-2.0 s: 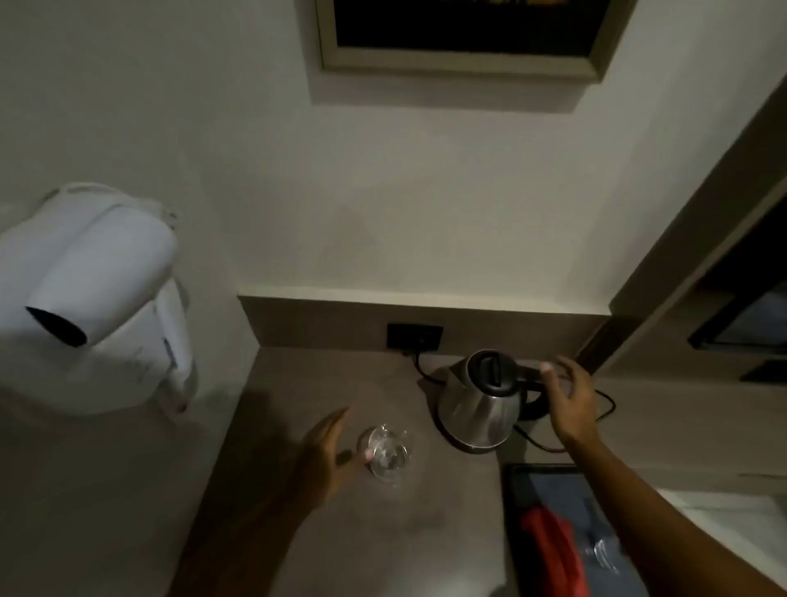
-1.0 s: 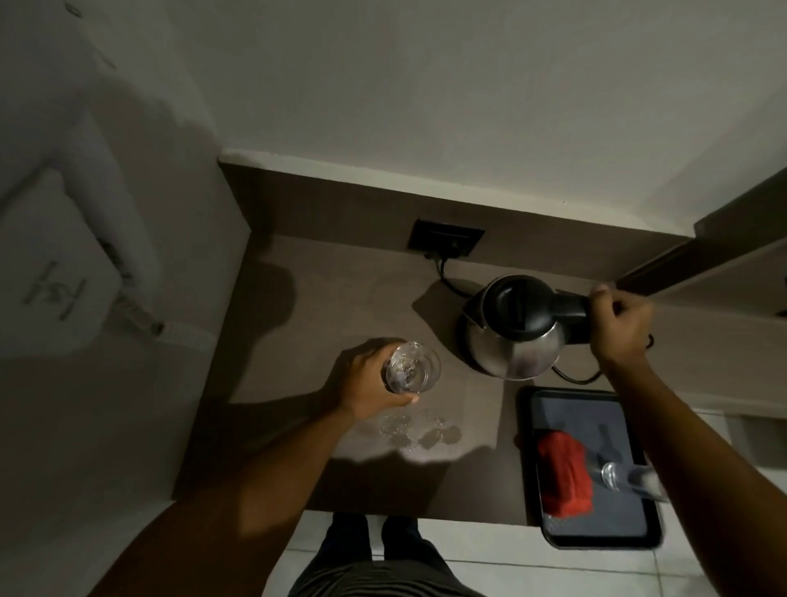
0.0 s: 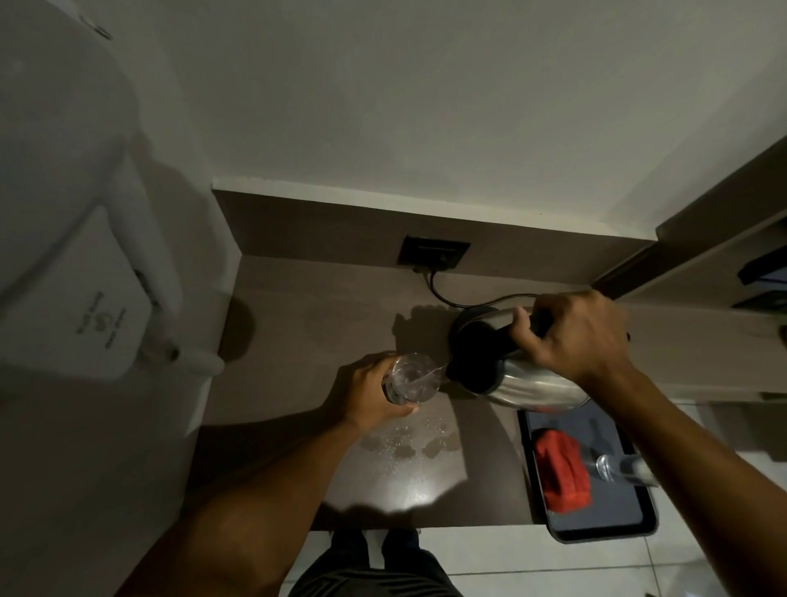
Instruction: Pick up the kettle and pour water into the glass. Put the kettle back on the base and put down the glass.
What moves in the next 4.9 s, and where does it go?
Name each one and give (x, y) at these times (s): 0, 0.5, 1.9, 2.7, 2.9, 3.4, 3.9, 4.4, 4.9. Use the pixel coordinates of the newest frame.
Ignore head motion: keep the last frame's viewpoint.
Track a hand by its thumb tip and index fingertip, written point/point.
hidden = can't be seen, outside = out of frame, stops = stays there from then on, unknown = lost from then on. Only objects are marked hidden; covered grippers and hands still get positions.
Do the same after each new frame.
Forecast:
steel electric kettle: (516, 361) (528, 346) (511, 360) (516, 336) (514, 327) stops
red cloth: (562, 470) (562, 470) (562, 470) (562, 470) (562, 470) (562, 470) (562, 470) (562, 470) (549, 447)
left hand: (419, 404)/(400, 353) (421, 408)/(401, 354) (419, 407)/(398, 353) (421, 408)/(401, 354) (422, 410)/(402, 358) (420, 410)/(402, 356) (423, 417)/(405, 358) (402, 423)/(387, 364) (331, 439)/(318, 404)
right hand: (519, 305)/(545, 337) (531, 281)/(564, 314) (503, 310)/(535, 338) (593, 300)/(579, 320) (594, 297)/(582, 313) (592, 304)/(571, 317) (607, 299)/(584, 305) (555, 421)/(573, 400) (544, 456)/(555, 441)

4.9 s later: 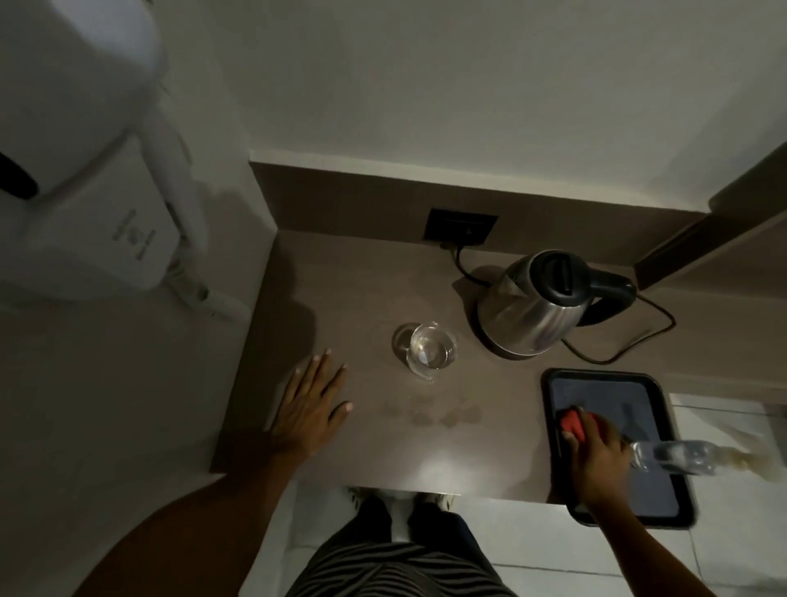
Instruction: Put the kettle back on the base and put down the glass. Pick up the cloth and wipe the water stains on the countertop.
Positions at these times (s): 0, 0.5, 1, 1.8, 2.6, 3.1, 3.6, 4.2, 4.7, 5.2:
red cloth: (575, 427) (494, 390) (366, 415) (384, 441) (433, 402) (406, 417) (488, 405) (381, 383) (417, 426) (413, 431)
left hand: (350, 397)/(341, 368) (347, 404)/(340, 365) (333, 396)/(332, 366) stops
right hand: (569, 434)/(582, 423) (485, 397)/(505, 385) (354, 438)/(369, 404) (377, 459)/(371, 434) (430, 429)/(434, 392) (388, 451)/(410, 406) (486, 432)/(495, 394) (351, 414)/(387, 377) (426, 458)/(411, 416) (397, 467)/(413, 421)

